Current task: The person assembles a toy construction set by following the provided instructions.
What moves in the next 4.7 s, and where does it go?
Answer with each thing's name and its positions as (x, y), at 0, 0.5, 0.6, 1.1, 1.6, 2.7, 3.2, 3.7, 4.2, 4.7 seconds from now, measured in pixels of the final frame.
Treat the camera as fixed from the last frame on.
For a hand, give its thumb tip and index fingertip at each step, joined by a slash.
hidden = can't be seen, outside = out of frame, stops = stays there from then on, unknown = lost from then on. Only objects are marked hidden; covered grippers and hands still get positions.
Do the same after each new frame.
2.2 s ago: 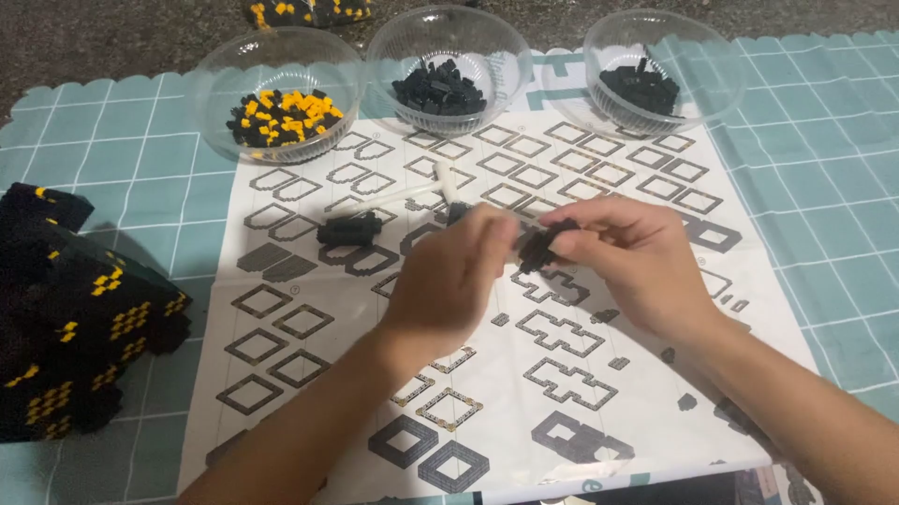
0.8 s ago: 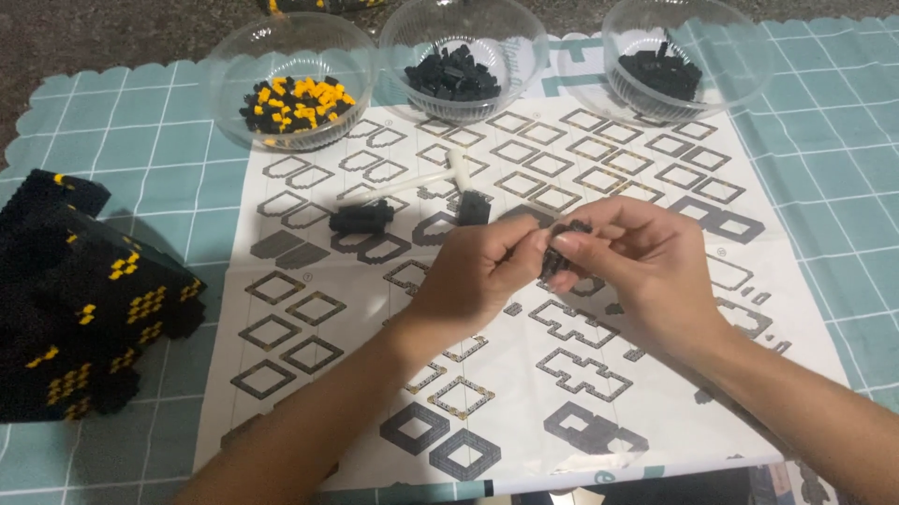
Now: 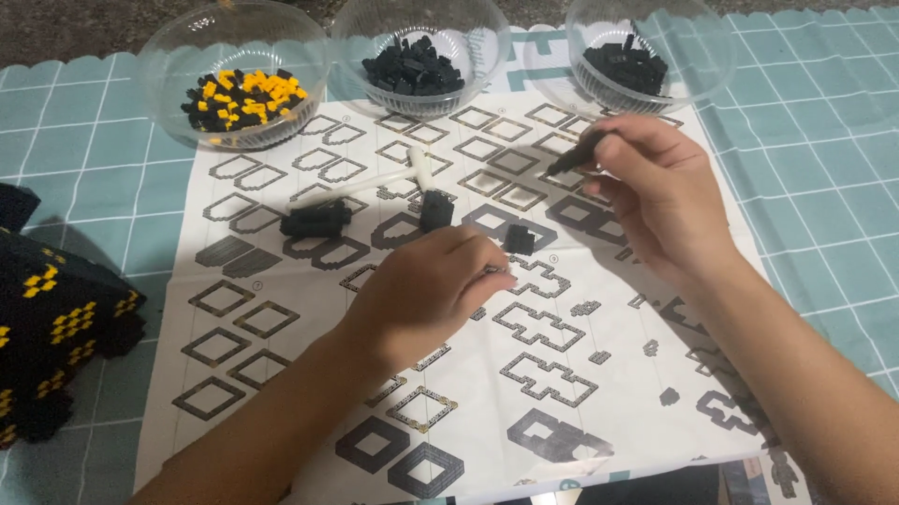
black brick assembly: (576, 153) (555, 238) (553, 233) (553, 235) (531, 239) (534, 237) (511, 226) (515, 220) (518, 214) (525, 213)
left hand: (506, 282)/(488, 270) (525, 268)/(522, 228) (531, 265)/(528, 229) (552, 274)/(527, 226) (537, 261)/(505, 214) (539, 250)/(523, 289) (514, 239)/(523, 242) (518, 231)/(527, 249) (514, 225)/(524, 238) (522, 225)/(533, 239)
right hand: (599, 147)/(602, 138) (573, 251)/(550, 221) (571, 246)/(539, 179) (560, 206)/(547, 193) (547, 222)/(539, 206) (540, 225)/(528, 228) (555, 187)/(536, 173) (544, 207)/(529, 203) (546, 200)/(536, 181) (552, 198)/(546, 175)

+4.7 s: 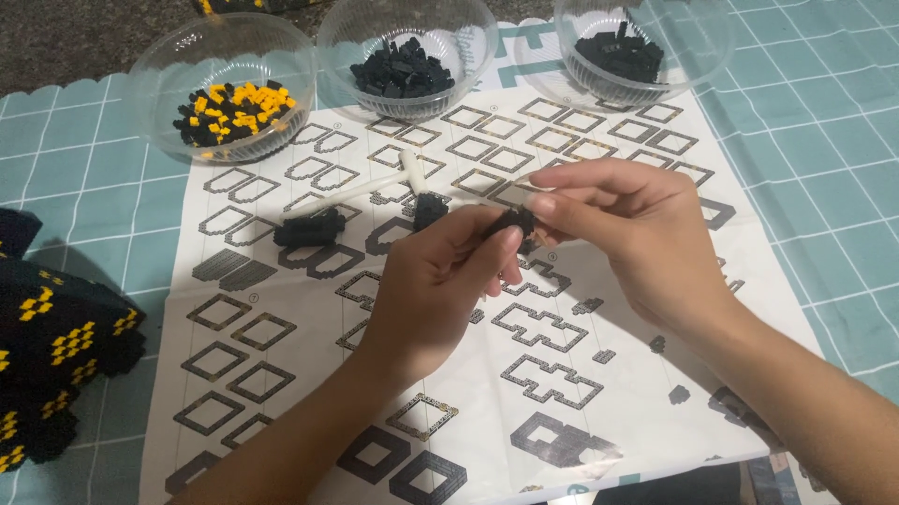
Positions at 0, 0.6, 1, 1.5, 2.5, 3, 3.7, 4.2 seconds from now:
black brick assembly: (513, 223) (515, 224) (517, 224) (517, 226) (514, 227) (522, 240) (528, 244) (535, 235)
left hand: (509, 237)/(522, 249) (512, 238)/(526, 239) (515, 236)/(527, 244) (517, 237)/(530, 250) (515, 235)/(525, 254) (536, 269)/(511, 286) (544, 280)/(529, 242) (540, 276)/(521, 222)
right hand: (540, 206)/(533, 182) (543, 208)/(537, 176) (543, 206)/(538, 175) (540, 211)/(536, 176) (539, 214)/(530, 173) (533, 226)/(521, 177) (540, 218)/(525, 209) (546, 206)/(542, 200)

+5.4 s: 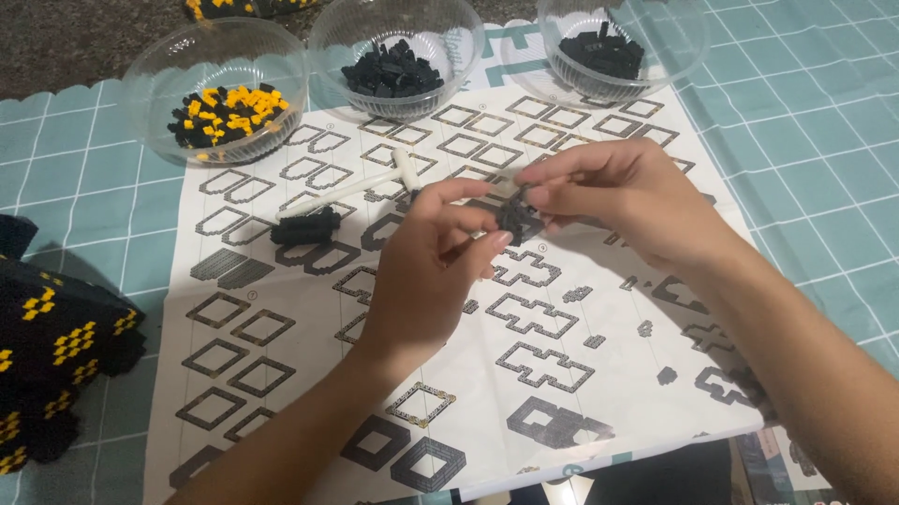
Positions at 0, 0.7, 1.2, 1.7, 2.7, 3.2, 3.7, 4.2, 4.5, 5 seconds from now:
black brick assembly: (517, 219) (505, 208) (505, 219) (501, 229) (502, 218) (497, 228) (497, 227) (492, 224) (503, 205) (442, 195)
left hand: (497, 231)/(496, 240) (482, 210)/(496, 247) (472, 216)/(475, 260) (485, 210)/(457, 257) (480, 206)/(483, 258) (474, 216)/(474, 265) (466, 228)/(475, 195) (477, 234)/(475, 212) (499, 212)/(499, 205) (432, 202)/(456, 170)
right hand: (535, 200)/(515, 181) (531, 208)/(503, 193) (518, 225)/(491, 204) (511, 252)/(489, 220) (526, 213)/(514, 267) (517, 226)/(509, 277) (510, 243)/(497, 279) (521, 230)/(489, 263) (516, 203)/(507, 251) (518, 203)/(479, 194)

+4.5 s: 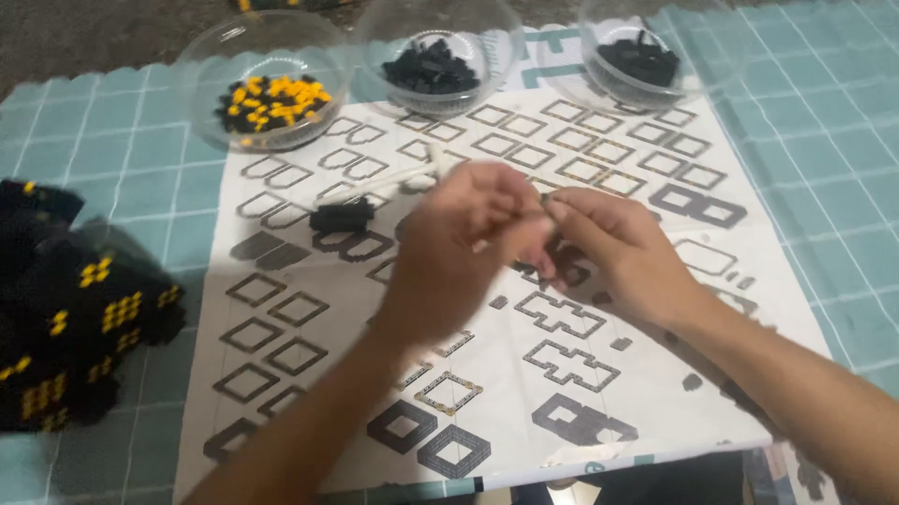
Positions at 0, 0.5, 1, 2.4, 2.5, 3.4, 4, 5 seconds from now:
black brick assembly: (539, 208) (478, 195) (479, 214) (508, 236) (512, 237) (531, 225) (534, 223) (523, 223)
small black brick chunk: hidden (542, 199) (554, 177) (589, 272) (589, 271) hidden hidden (581, 258)
left hand: (538, 215)/(538, 208) (469, 201)/(493, 171) (497, 226)/(493, 204) (523, 252)/(525, 216) (527, 257)/(527, 220) (526, 241)/(532, 211) (528, 207)/(528, 210) (507, 219)/(503, 257)
right hand: (551, 207)/(539, 254) (554, 207)/(514, 196) (570, 175)/(544, 196) (577, 264)/(570, 267) (576, 266)/(569, 268) (561, 235)/(539, 232) (535, 255)/(532, 216) (534, 239)/(521, 217)

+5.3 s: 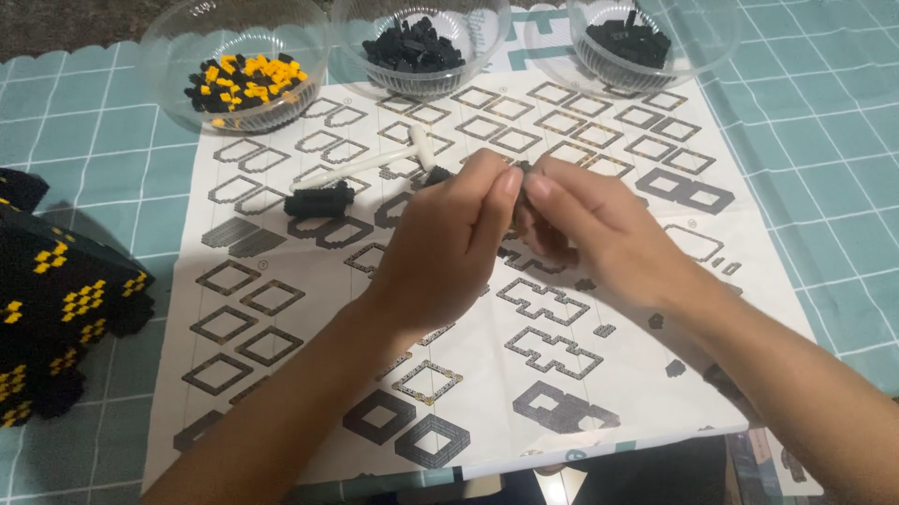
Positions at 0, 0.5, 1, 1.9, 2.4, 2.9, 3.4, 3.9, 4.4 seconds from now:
black brick assembly: (524, 180) (536, 171) (524, 173) (526, 156) (472, 131) (469, 142) (502, 78) (547, 68) (560, 145)
short black brick: hidden hidden hidden hidden hidden hidden (461, 157) (477, 182) (480, 193)
left hand: (507, 180)/(496, 220) (509, 178)/(497, 230) (500, 184)/(484, 231) (502, 162)/(501, 219) (479, 153)/(504, 204) (519, 204)/(528, 231) (445, 158)/(473, 152) (467, 196)/(491, 181) (462, 205)/(481, 192)
right hand: (530, 182)/(538, 240) (539, 183)/(552, 236) (534, 188)/(543, 238) (530, 182)/(533, 226) (509, 171)/(513, 202) (513, 174)/(518, 197) (548, 123)/(539, 185) (568, 128)/(545, 139) (581, 158)/(581, 140)

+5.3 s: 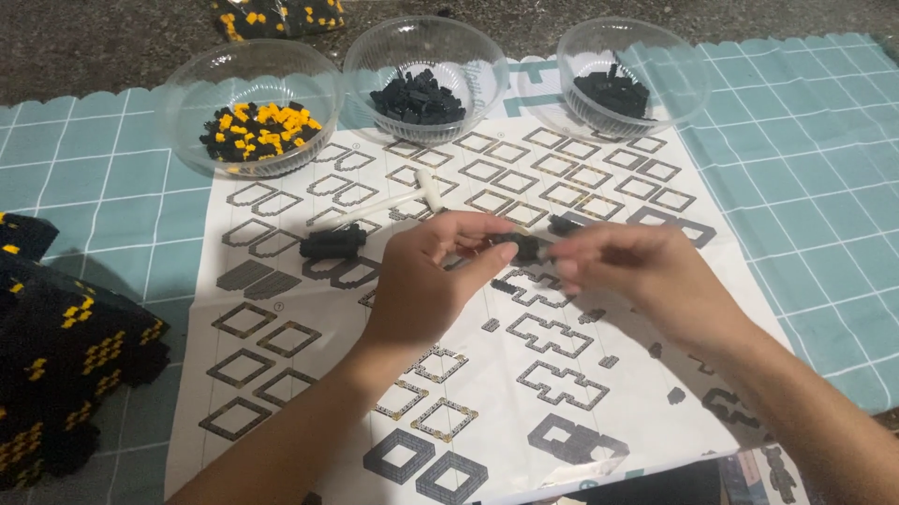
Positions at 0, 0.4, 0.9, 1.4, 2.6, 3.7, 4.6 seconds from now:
short black brick: (503, 240) hidden hidden hidden hidden (517, 226) (522, 228)
left hand: (510, 249)/(511, 229) (499, 233)/(506, 217) (504, 236)/(508, 220) (507, 234)/(509, 221) (534, 255)/(526, 224) (512, 233)/(502, 240) (525, 247)/(517, 224)
right hand: (565, 269)/(546, 263) (536, 253)/(521, 225) (534, 251)/(524, 220) (538, 253)/(523, 220) (551, 232)/(536, 200) (559, 231)/(540, 201) (554, 237)/(534, 210)

